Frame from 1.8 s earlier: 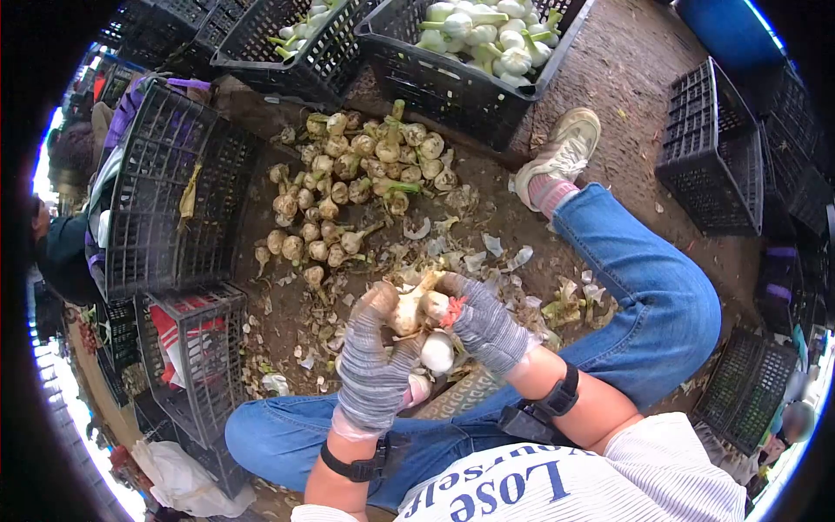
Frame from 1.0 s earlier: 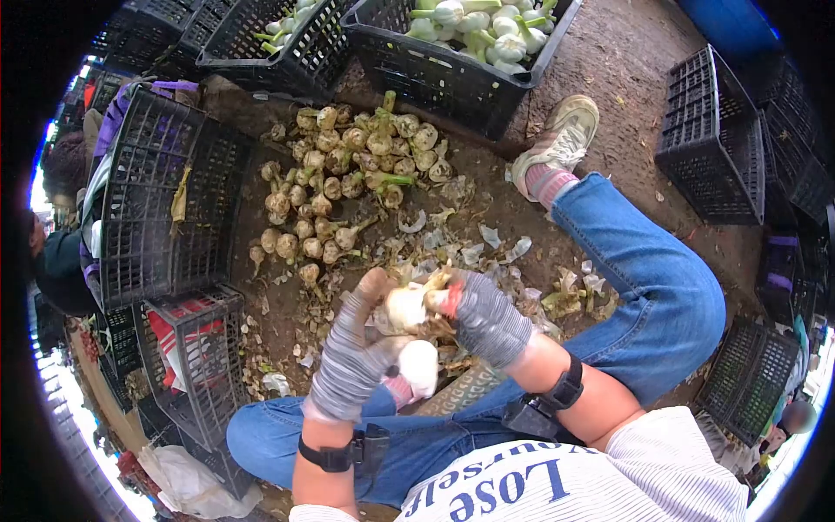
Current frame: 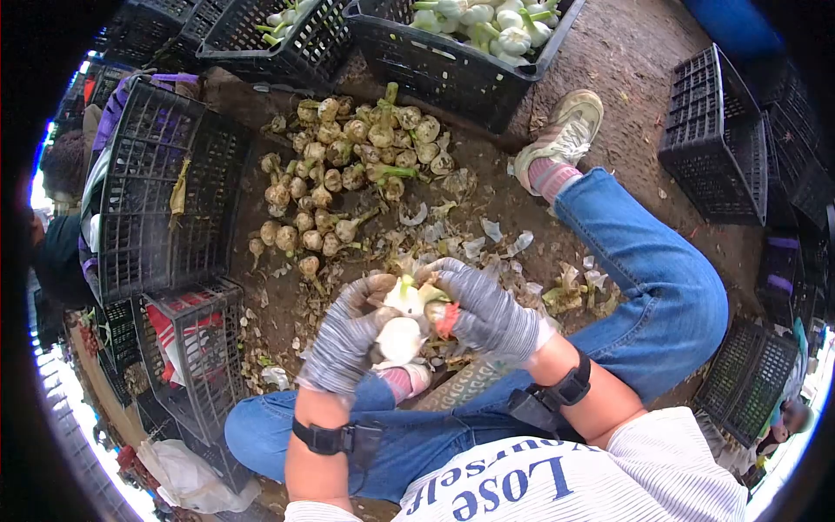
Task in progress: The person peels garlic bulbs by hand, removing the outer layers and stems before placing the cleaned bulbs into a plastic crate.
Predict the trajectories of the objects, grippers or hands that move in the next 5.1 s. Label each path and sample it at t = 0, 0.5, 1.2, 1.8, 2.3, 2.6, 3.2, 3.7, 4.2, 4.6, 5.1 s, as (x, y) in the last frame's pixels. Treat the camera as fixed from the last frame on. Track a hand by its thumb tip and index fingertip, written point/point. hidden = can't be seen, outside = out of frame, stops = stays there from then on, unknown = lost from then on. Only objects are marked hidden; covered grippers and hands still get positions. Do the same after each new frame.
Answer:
white garlic bulb: (399, 339) (403, 334) (394, 353) (399, 363) (358, 330) (336, 250) hidden hidden hidden hidden hidden
garlic bulb: (406, 299) (394, 288) (400, 308) (413, 318) (377, 289) (346, 208) hidden hidden hidden hidden hidden
garlic bulb: hidden hidden hidden hidden hidden hidden hidden (401, 261) (400, 317) (404, 301) (391, 298)
left hand: (399, 314)/(391, 280) (390, 309)/(385, 288) (386, 338)/(382, 312) (393, 338)/(392, 328) (356, 300)/(373, 281) (323, 208)/(329, 205) (386, 162)/(360, 158) (420, 283)/(401, 234) (417, 335)/(394, 290) (377, 291)/(394, 271) (383, 315)/(388, 258)
right hand: (431, 318)/(425, 283) (426, 311)/(412, 288) (426, 314)/(430, 274) (433, 299)/(437, 295) (434, 302)/(434, 261) (458, 254)/(453, 244) (445, 259)/(443, 241) (437, 263)/(437, 241) (429, 306)/(420, 289) (435, 297)/(426, 286) (465, 266)/(432, 276)

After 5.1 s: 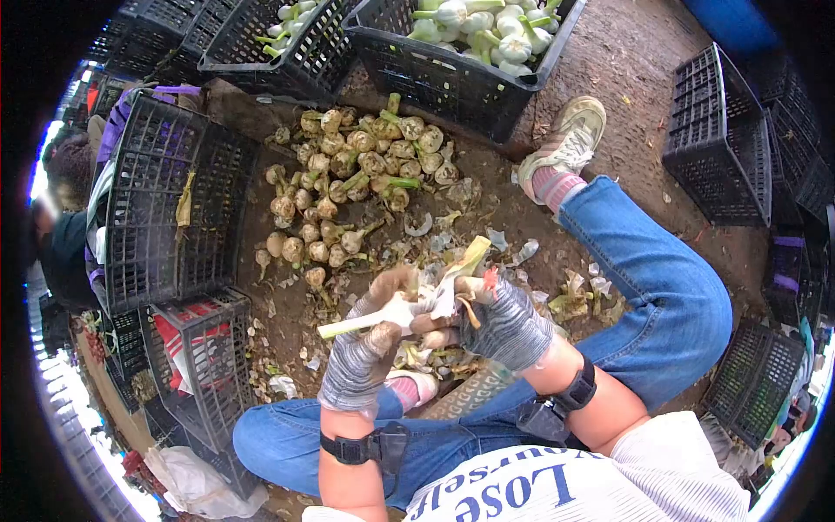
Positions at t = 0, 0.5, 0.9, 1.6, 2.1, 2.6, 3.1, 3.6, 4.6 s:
garlic bulb: (351, 241) (351, 241) (351, 241) (340, 229) (383, 250) (408, 329) (386, 333) (405, 318) (406, 317)
left hand: (388, 333)/(393, 275) (364, 322)/(361, 292) (385, 336)/(372, 305) (347, 223)/(338, 204) (397, 262)/(378, 229) (431, 354)/(403, 296) (361, 318)/(407, 311) (400, 315)/(394, 292) (360, 308)/(379, 294)
right hand: (468, 283)/(436, 293) (449, 296)/(452, 250) (455, 270)/(457, 263) (435, 286)/(437, 273) (436, 283)/(440, 260) (426, 318)/(420, 310) (433, 335)/(424, 320) (451, 296)/(428, 288) (459, 272)/(460, 256)

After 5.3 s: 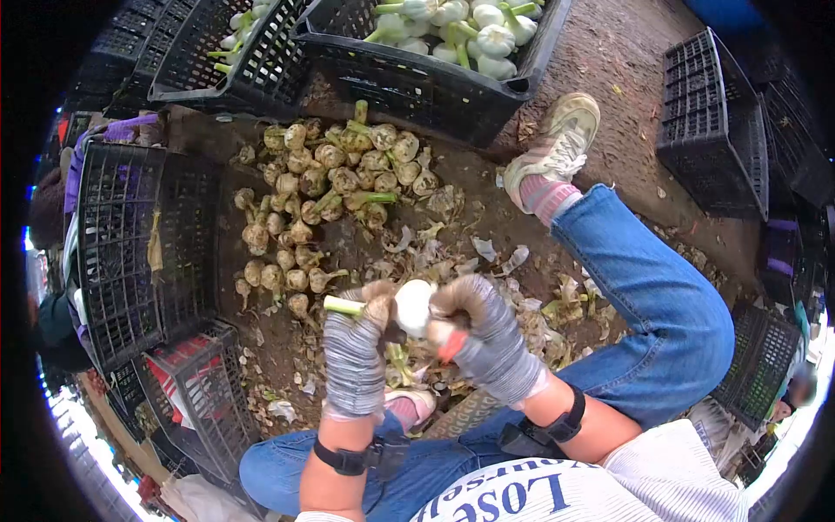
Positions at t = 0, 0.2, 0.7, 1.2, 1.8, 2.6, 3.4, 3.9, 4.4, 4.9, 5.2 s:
garlic bulb: (415, 307) (353, 274) hidden hidden hidden hidden hidden hidden hidden hidden hidden
garlic bulb: hidden hidden hidden (377, 347) (392, 399) (396, 388) (390, 404) (348, 381) (391, 369) (354, 364) (385, 370)
small wooden-handled peeling knife: hidden hidden hidden hidden hidden (477, 361) (473, 392) (561, 251) (520, 321) (475, 386) hidden
left hand: (372, 295)/(373, 285) (293, 266)/(308, 247) (354, 193)/(340, 168) (406, 375)/(353, 307) (400, 427)/(375, 362) (366, 393)/(380, 355) (384, 399)/(385, 360) (335, 412)/(320, 380) (400, 396)/(399, 393) (337, 398)/(331, 360) (358, 393)/(353, 362)
right hand: (433, 331)/(441, 296) (462, 308)/(461, 291) (429, 316)/(427, 300) (433, 346)/(421, 334) (428, 402)/(411, 365) (421, 385)/(413, 362) (454, 373)/(418, 354) (515, 289)/(484, 260) (418, 386)/(420, 362) (479, 352)/(430, 333) (417, 401)/(409, 348)

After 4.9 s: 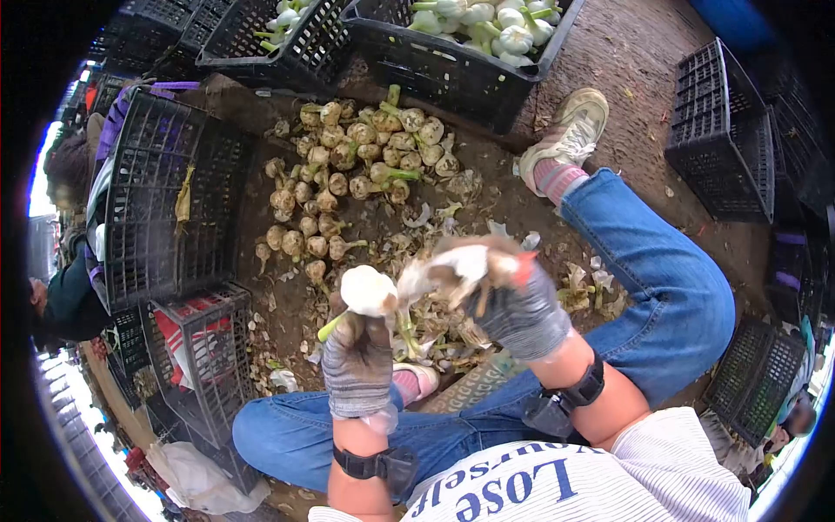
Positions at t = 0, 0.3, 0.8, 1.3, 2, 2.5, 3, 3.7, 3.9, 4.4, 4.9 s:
garlic bulb: (368, 291) (396, 298) (254, 19) hidden hidden hidden hidden hidden hidden hidden hidden
garlic bulb: (317, 245) (317, 245) (317, 245) (315, 234) (396, 342) (399, 322) (380, 325) (403, 333) (387, 351) (388, 325) (355, 315)
small wooden-handled peeling knife: (481, 300) hidden hidden hidden hidden hidden hidden hidden hidden (471, 319) (518, 254)
left hand: (347, 320)/(346, 288) (367, 321)/(367, 295) (251, 169)/(248, 162) (330, 247)/(320, 235) (418, 361)/(388, 315) (368, 296)/(399, 291) (374, 345)/(373, 283) (428, 353)/(397, 309) (373, 347)/(392, 311) (371, 321)/(390, 292) (316, 329)/(330, 298)
right hand: (486, 259)/(443, 251) (424, 324)/(422, 276) (421, 313)/(421, 297) (423, 299)/(425, 291) (424, 322)/(414, 305) (425, 312)/(407, 285) (484, 240)/(461, 229) (424, 321)/(419, 310) (428, 337)/(416, 323) (466, 282)/(429, 298) (527, 224)/(498, 208)

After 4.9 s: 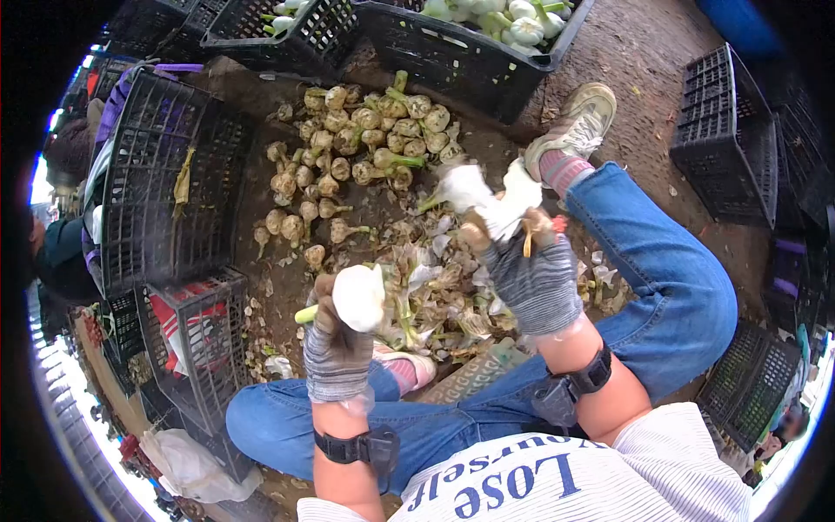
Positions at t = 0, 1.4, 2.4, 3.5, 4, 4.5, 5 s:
garlic bulb: (314, 256) (313, 251) (414, 313) (398, 306) (352, 299) (383, 277) (369, 280)
small wooden-handled peeling knife: (527, 241) hidden hidden (479, 301) (483, 291) (487, 280) hidden
left hand: (316, 312)/(331, 281) (317, 252)/(306, 244) (439, 339)/(395, 290) (391, 300)/(398, 272) (316, 294)/(335, 272) (353, 281)/(380, 271) (343, 264)/(357, 265)
right hand: (538, 211)/(508, 194) (441, 271)/(436, 263) (439, 295)/(429, 279) (481, 272)/(436, 272) (509, 240)/(465, 206) (504, 232)/(450, 213) (446, 260)/(438, 233)

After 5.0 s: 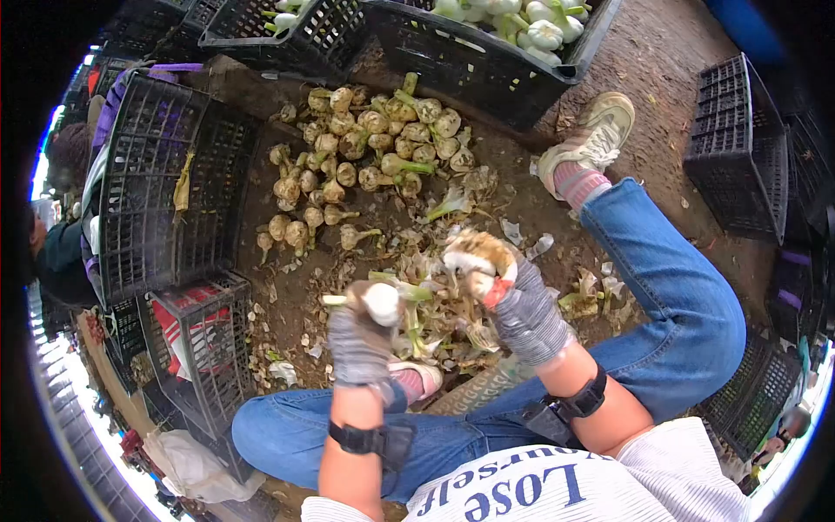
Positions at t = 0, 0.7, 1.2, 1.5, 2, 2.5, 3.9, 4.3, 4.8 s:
garlic bulb: (380, 303) (336, 235) (430, 383) (441, 402) (403, 395) (406, 387) (199, 34) hidden hidden
garlic bulb: (333, 214) (333, 213) (415, 322) (431, 349) (415, 343) (410, 327) (231, 12) hidden hidden
garlic bulb: (350, 236) (350, 236) (350, 236) (350, 236) (350, 236) (350, 236) (350, 236) (346, 233) (409, 297)
left hand: (352, 286)/(367, 286) (338, 213)/(327, 215) (439, 350)/(393, 294) (451, 365)/(405, 334) (372, 332)/(417, 323) (401, 334)/(398, 295) (135, 94)/(163, 67) (360, 245)/(350, 224) (430, 327)/(398, 267)
right hand: (464, 292)/(454, 261) (435, 310)/(449, 275) (457, 328)/(438, 299) (455, 337)/(443, 316) (450, 351)/(442, 313) (453, 336)/(439, 312) (439, 332)/(437, 313) (440, 307)/(441, 282) (447, 306)/(443, 270)

